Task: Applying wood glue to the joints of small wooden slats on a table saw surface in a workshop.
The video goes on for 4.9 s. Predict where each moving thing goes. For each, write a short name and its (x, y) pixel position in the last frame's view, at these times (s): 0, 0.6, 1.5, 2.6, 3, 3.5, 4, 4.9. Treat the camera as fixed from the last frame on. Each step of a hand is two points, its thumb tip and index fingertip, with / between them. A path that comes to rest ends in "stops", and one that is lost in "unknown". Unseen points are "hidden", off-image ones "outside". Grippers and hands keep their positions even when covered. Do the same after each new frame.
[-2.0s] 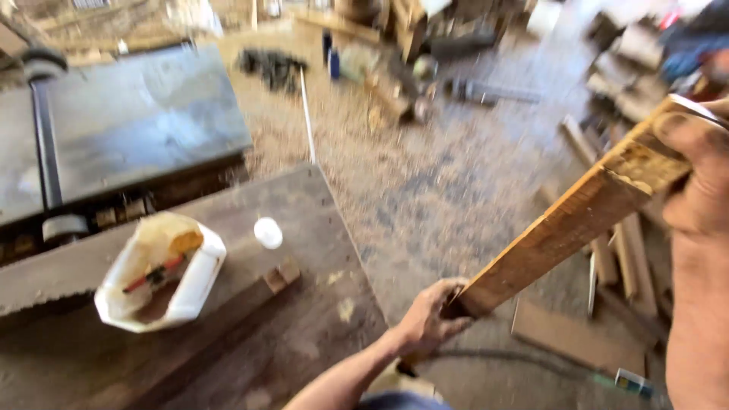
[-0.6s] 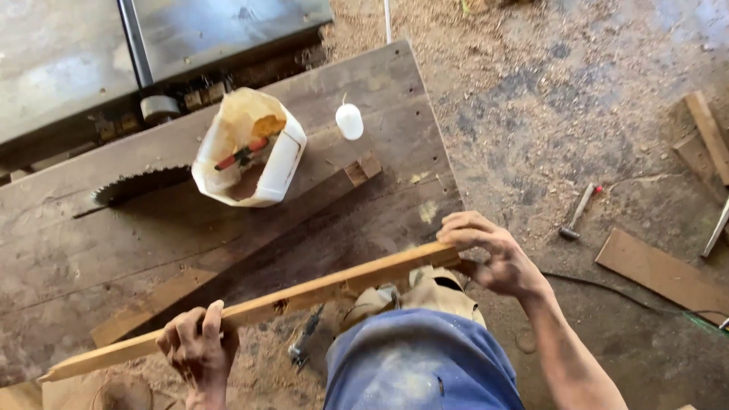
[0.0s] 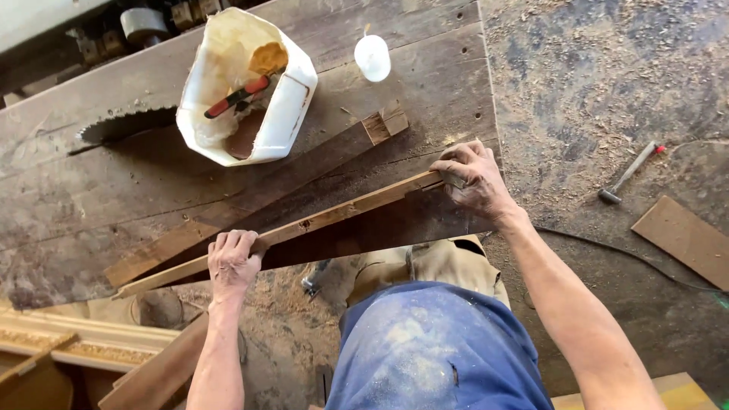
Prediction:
tapered wooden slat with pale notched end: (290, 230) (289, 230) (313, 219) (324, 215) (314, 216) (306, 219) (307, 211) (272, 233)
small white glue bottle: (371, 57) (371, 57) (371, 57) (371, 57) (371, 57) (371, 57) (371, 57) (381, 160)
left hand: (258, 245)/(255, 239) (230, 90)/(234, 92) (221, 50)/(224, 65) (351, 160)/(355, 160) (418, 223)/(427, 177) (401, 221)/(408, 179) (385, 201)/(389, 179) (383, 187)/(374, 134)
right hand: (441, 180)/(434, 169) (441, 196)/(431, 155) (433, 194)/(421, 171) (432, 188)/(423, 170) (431, 190)/(423, 170) (430, 188)/(422, 169) (439, 187)/(424, 171) (439, 185)/(425, 167)

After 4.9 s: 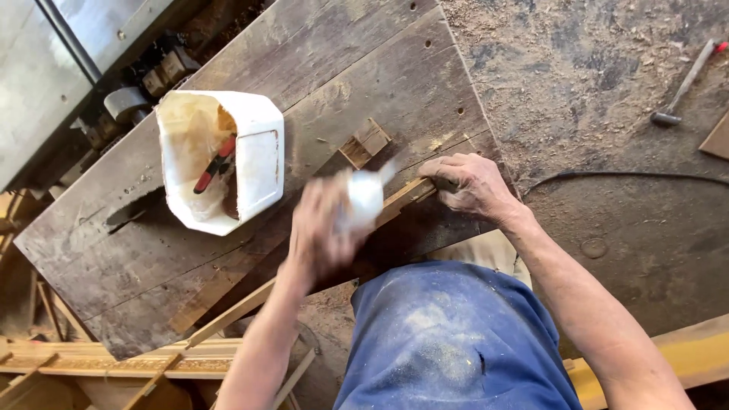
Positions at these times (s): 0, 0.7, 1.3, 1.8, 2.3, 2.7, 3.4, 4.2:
tapered wooden slat with pale notched end: (285, 280) (300, 272) (298, 272) (295, 273) (296, 274) (352, 237) (317, 260) (353, 265)
small white glue bottle: (361, 199) (364, 258) (368, 258) (361, 263) (360, 259) (324, 233) (301, 127) (301, 127)
left hand: (369, 228)/(348, 174) (376, 266)/(357, 236) (378, 263)/(360, 235) (370, 270)/(353, 242) (372, 266)/(353, 238) (336, 248)/(314, 213) (318, 155)/(278, 126) (368, 280)/(361, 239)
right hand: (441, 189)/(420, 175) (442, 196)/(420, 169) (443, 197)/(420, 168) (445, 197)/(420, 167) (444, 198)/(420, 169) (442, 198)/(422, 182) (440, 206)/(428, 189) (460, 176)/(440, 164)

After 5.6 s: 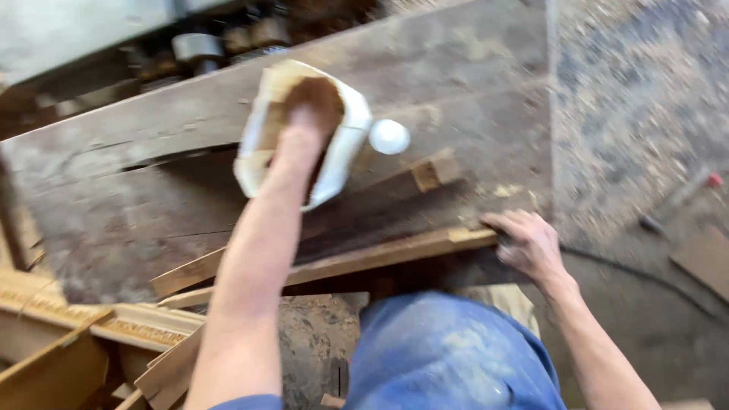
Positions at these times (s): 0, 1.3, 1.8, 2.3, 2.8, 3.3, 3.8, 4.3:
tapered wooden slat with pale notched end: (330, 265) (365, 264) (360, 261) (376, 256) (329, 266) (340, 265) (339, 267) (333, 267)
small white glue bottle: (390, 137) (390, 137) (390, 137) (393, 132) (413, 263) (422, 272) (423, 269) (410, 268)
left hand: (331, 108)/(330, 108) (348, 201)/(339, 184) (396, 179)/(369, 158) (410, 131)/(379, 93) (418, 280)/(417, 245) (427, 283)/(428, 252) (428, 279)/(429, 248) (414, 279)/(416, 248)

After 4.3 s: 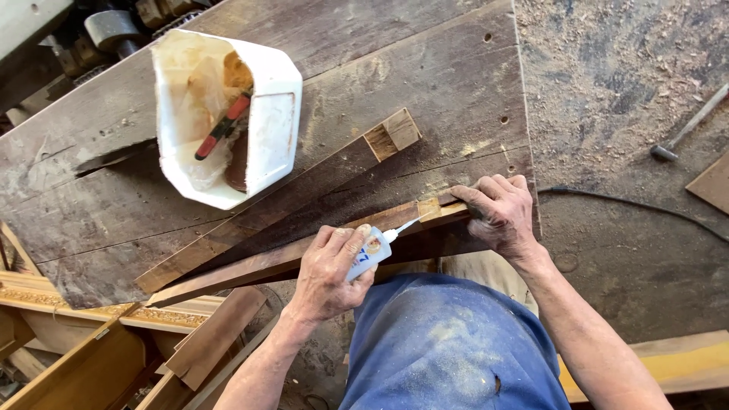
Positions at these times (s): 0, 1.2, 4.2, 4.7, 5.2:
tapered wooden slat with pale notched end: (296, 255) (307, 243) (316, 251) (444, 248) (480, 218)
cut-open white plastic jug: (226, 117) (243, 110) hidden outside outside
small white glue bottle: (367, 252) (247, 55) hidden hidden hidden
left hand: (373, 262)/(369, 230) (208, 117)/(219, 80) (340, 243)/(350, 225) (440, 267)/(422, 254) (513, 246)/(472, 243)
right hand: (476, 212)/(455, 193) (493, 205)/(465, 179) unknown

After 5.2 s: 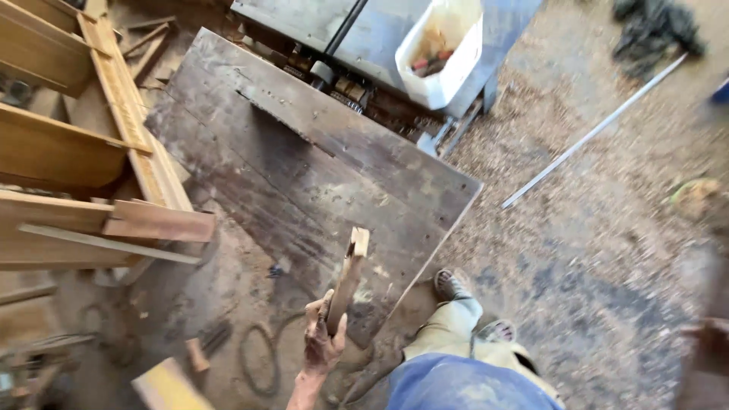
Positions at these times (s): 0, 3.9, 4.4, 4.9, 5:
tapered wooden slat with pale notched end: (344, 290) hidden outside outside outside
right hand: (687, 327)/(672, 333) outside outside unknown

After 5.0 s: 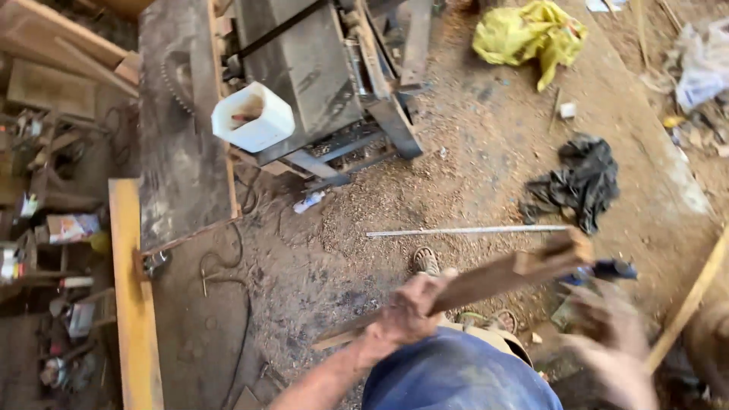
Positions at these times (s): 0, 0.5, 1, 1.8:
tapered wooden slat with pale notched end: (450, 294) (415, 199) (388, 121) (427, 36)
left hand: (444, 313)/(450, 274) (284, 146)/(284, 129) (279, 119)/(274, 106) (432, 117)/(422, 112)
right hand: (582, 337)/(593, 302) (403, 192)/(404, 187) (384, 111)/(392, 107) outside

